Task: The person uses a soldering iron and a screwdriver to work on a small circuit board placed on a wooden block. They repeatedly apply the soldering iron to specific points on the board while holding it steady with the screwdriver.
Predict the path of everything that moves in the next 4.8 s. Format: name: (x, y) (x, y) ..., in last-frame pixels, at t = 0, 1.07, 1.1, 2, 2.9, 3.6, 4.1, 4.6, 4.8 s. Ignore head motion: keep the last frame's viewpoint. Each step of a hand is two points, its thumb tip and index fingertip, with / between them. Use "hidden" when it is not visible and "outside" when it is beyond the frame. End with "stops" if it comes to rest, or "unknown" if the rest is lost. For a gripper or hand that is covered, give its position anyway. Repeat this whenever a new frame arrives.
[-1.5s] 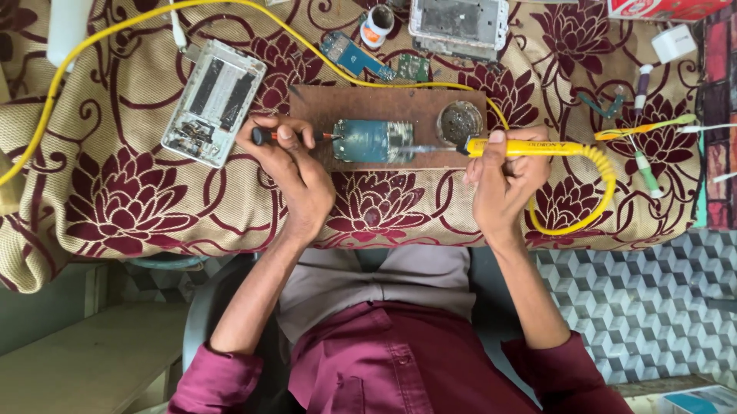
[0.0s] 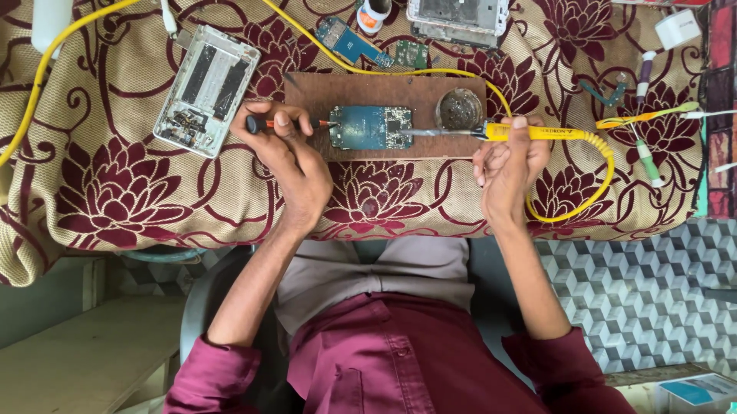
yellow soldering iron: (514, 133) (504, 143) (504, 142) (502, 153) (509, 177) (495, 181) (495, 181) stops
right hand: (524, 121)/(507, 128) (495, 127)/(498, 146) (496, 123)/(498, 144) (517, 143)/(499, 145) (522, 171)/(512, 173) (504, 179)/(502, 180) (501, 179)/(501, 178) (506, 177)/(505, 177) (510, 174)/(504, 174)

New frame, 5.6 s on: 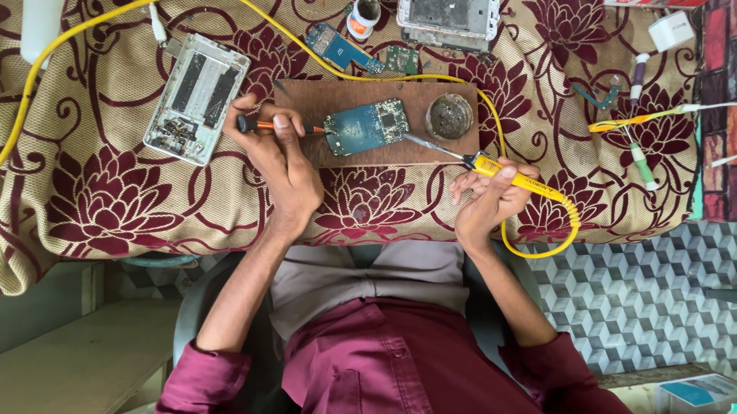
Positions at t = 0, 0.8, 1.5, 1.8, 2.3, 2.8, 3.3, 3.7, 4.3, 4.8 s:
yellow soldering iron: (500, 171) (510, 171) (502, 169) (491, 184) (493, 180) (498, 180) (499, 180) (502, 175) (499, 172) (496, 172)
right hand: (511, 171)/(500, 165) (530, 165)/(515, 164) (514, 164)/(504, 163) (496, 176)/(501, 180) (502, 175)/(499, 178) (512, 176)/(504, 179) (513, 173)/(506, 177) (518, 173)/(506, 175) (511, 171)/(501, 168) (504, 170)/(499, 172)

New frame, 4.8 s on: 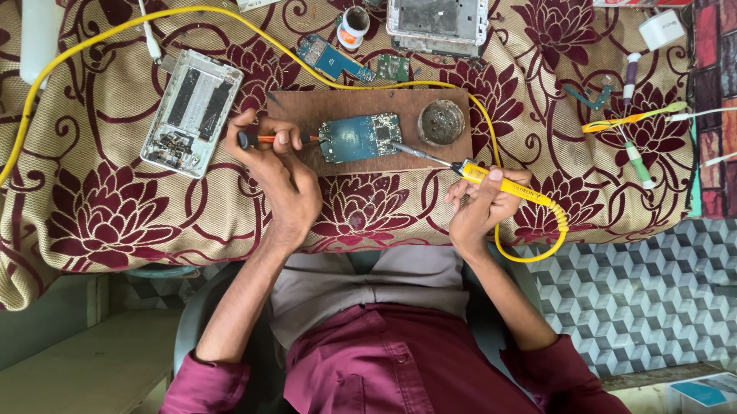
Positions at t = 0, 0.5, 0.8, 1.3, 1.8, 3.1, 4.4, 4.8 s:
yellow soldering iron: (487, 177) (486, 186) (482, 189) (482, 188) (485, 188) (479, 169) (462, 128) (479, 115)
left hand: (276, 133)/(251, 110) (276, 137)/(250, 108) (273, 130)/(245, 105) (272, 132)/(248, 110) (273, 132)/(247, 104) (260, 132)/(235, 103) (266, 128)/(243, 102) (265, 131)/(241, 100)
right hand: (495, 174)/(491, 177) (496, 186)/(491, 184) (494, 186)/(493, 185) (491, 187)/(488, 185) (495, 185)/(493, 184) (479, 170)/(475, 157) (440, 114)/(452, 129) (468, 101)/(468, 126)

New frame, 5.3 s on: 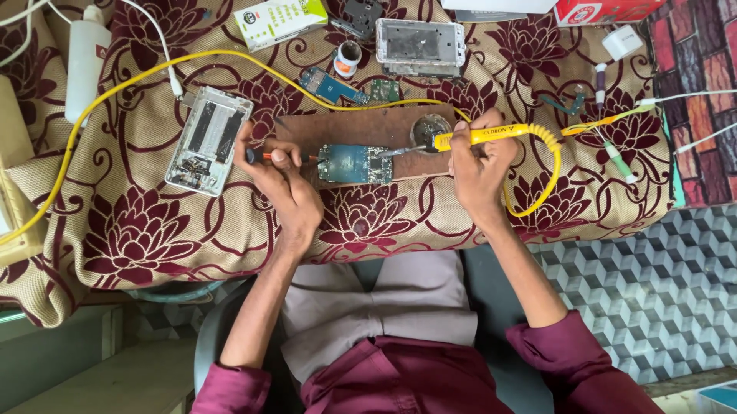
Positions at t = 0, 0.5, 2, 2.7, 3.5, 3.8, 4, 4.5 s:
yellow soldering iron: (469, 138) (468, 158) (463, 127) (476, 144) (470, 138) (468, 136) (469, 131) (465, 109)
blue rectangular circuit board: (355, 163) (354, 160) (351, 156) (357, 154) (354, 152) stops
left hand: (272, 151)/(250, 123) (275, 147)/(247, 124) (281, 150)/(258, 131) (284, 154)/(256, 132) (287, 166)/(259, 133) (287, 163)/(258, 130) (290, 169)/(260, 133) (286, 161)/(259, 133)
right hand: (457, 128)/(465, 144) (457, 149)/(464, 164) (451, 123)/(455, 124) (485, 131)/(475, 140) (472, 125)/(465, 139) (469, 122)/(464, 137) (470, 117)/(464, 134) (463, 95)/(462, 116)

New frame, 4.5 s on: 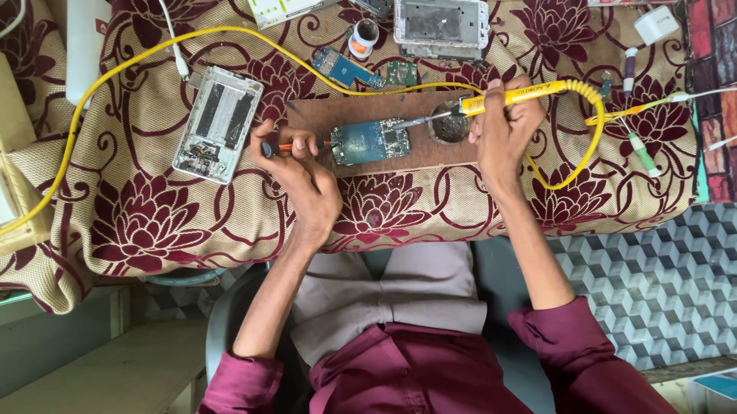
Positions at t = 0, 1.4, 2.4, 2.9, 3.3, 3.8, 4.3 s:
yellow soldering iron: (493, 101) (495, 106) (486, 126) (490, 131) (498, 133) (483, 117) (511, 120)
right hand: (492, 86)/(489, 109) (489, 86)/(493, 122) (486, 108)/(473, 131) (493, 117)/(481, 128) (500, 121)/(488, 136) (479, 95)/(474, 120) (517, 106)/(499, 118)

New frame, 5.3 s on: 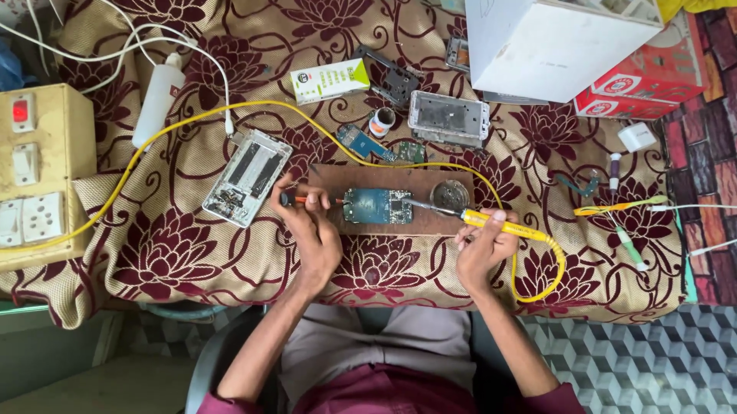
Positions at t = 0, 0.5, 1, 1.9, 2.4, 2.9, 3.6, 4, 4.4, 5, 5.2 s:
yellow soldering iron: (488, 222) (488, 222) (498, 198) (499, 178) (493, 182) (494, 200) (489, 246) (494, 245) (492, 245) (485, 238) (482, 234)
orange screwdriver with black cap: (307, 200) (310, 199) (313, 200) (314, 199) (313, 201) (311, 201) (312, 202) (314, 200) (313, 204) (317, 205) (326, 212)
left hand: (310, 198)/(292, 176) (312, 197)/(294, 175) (318, 201)/(297, 176) (323, 202)/(299, 177) (321, 202)/(299, 179) (319, 204)/(296, 179) (314, 197)/(296, 177) (316, 197)/(299, 177) (314, 197)/(301, 177) (321, 208)/(306, 180) (327, 210)/(320, 189)
right hand: (498, 215)/(480, 217) (495, 213)/(480, 215) (496, 185)/(481, 198) (487, 168)/(479, 183) (482, 170)/(473, 187) (490, 188)/(474, 204) (492, 237)/(489, 242) (500, 235)/(495, 239) (495, 236)/(490, 241) (489, 232)/(486, 238) (485, 230)/(482, 233)

